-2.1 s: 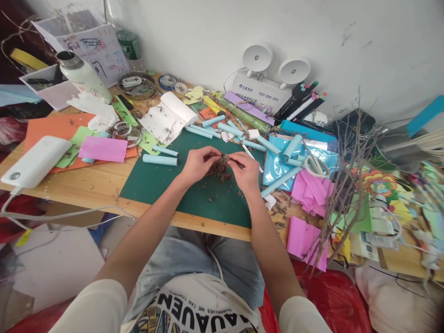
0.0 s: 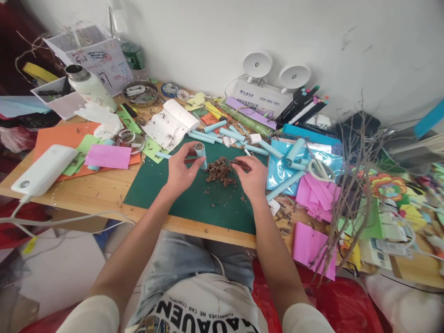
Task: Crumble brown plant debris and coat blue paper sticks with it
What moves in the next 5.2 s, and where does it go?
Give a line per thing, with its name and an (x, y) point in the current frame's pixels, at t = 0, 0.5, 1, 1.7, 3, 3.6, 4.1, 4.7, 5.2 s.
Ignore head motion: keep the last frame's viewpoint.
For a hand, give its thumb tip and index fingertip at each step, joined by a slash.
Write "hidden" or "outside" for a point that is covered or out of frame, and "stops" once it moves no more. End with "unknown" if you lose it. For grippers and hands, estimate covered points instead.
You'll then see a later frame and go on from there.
wide light blue paper tube: (201, 155) (196, 156) (193, 157) (206, 170) (207, 171) (203, 170) (203, 169) (204, 166) (186, 158)
left hand: (203, 158)/(200, 146) (200, 162)/(196, 147) (198, 163)/(193, 148) (209, 174)/(209, 161) (210, 175)/(213, 167) (206, 175)/(205, 163) (207, 174)/(206, 161) (208, 172)/(205, 162) (189, 158)/(180, 147)
right hand: (232, 165)/(231, 163) (230, 167)/(225, 165) (231, 168)/(225, 166) (213, 160)/(212, 162) (222, 161)/(216, 156) (215, 171)/(206, 170) (218, 170)/(204, 167) (228, 165)/(220, 159) (220, 178)/(215, 170)

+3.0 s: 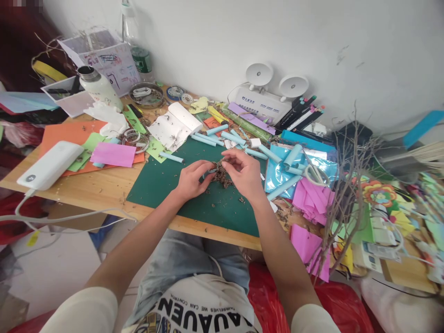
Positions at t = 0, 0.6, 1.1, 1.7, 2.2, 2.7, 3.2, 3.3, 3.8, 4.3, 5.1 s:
wide light blue paper tube: (210, 171) (206, 171) (207, 169) (208, 167) (191, 158) (188, 154) (195, 160) (197, 161) (199, 162) (195, 161) (204, 163)
pile of brown plant debris: (223, 176) (223, 176) (223, 176) (223, 176) (223, 176) (214, 173) (222, 174) (222, 174) (221, 174) (213, 175) (218, 176)
left hand: (213, 175)/(215, 168) (208, 175)/(208, 164) (209, 174)/(209, 162) (210, 173)/(208, 163) (194, 158)/(185, 148) (192, 156)/(182, 146) (199, 161)/(192, 152) (200, 162)/(194, 153) (201, 163)/(196, 154) (199, 162)/(192, 152) (206, 169)/(205, 157)
right hand: (225, 163)/(220, 157) (218, 172)/(209, 171) (221, 171)/(207, 168) (230, 166)/(222, 161) (222, 179)/(217, 171) (221, 182)/(218, 170) (235, 179)/(231, 180) (236, 167)/(231, 166) (229, 155)/(219, 157) (207, 176)/(205, 170) (217, 179)/(216, 172)

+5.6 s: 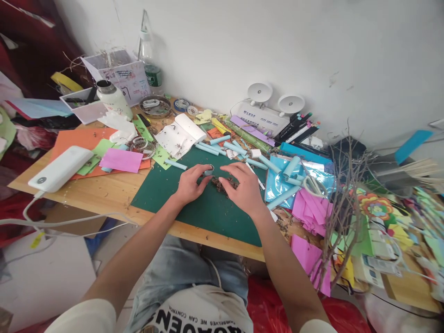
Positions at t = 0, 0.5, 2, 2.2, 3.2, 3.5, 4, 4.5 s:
long translucent white stick: (253, 180) (253, 180) (253, 180) (252, 179) (264, 140) (244, 143) (231, 138) (242, 142)
right hand: (222, 178)/(218, 169) (211, 176)/(207, 170) (229, 175)/(228, 177) (252, 188)/(257, 191) (250, 129)/(237, 160) (231, 134)/(225, 160) (214, 136)/(218, 161) (227, 132)/(225, 159)

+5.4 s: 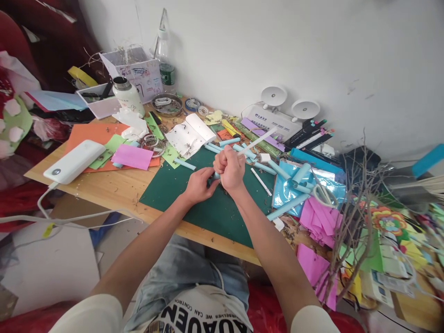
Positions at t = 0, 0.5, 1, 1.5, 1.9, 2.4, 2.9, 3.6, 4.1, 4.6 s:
long translucent white stick: (250, 146) (250, 144) (250, 145) (251, 146) (251, 148) (260, 145) (248, 145) (256, 147) (249, 144) (248, 145)

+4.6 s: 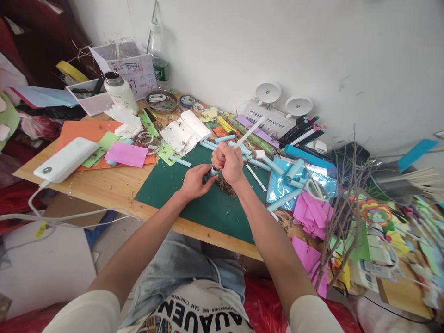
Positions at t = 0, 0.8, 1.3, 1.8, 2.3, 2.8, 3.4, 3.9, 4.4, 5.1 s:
long translucent white stick: (241, 141) (240, 139) (240, 142) (250, 136) (240, 139) (244, 139) (245, 140) (245, 141) (241, 138) (246, 145)

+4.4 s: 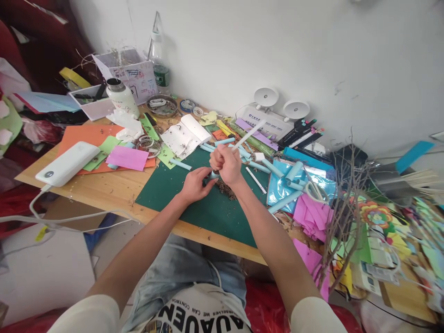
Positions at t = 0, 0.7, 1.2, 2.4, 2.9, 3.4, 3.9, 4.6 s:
right hand: (218, 142)/(227, 162) (221, 147)/(229, 167) (216, 142)/(226, 162) (218, 141)/(227, 161) (214, 145)/(224, 165) (220, 145)/(230, 165) (226, 138)/(233, 161) (221, 144)/(227, 167)

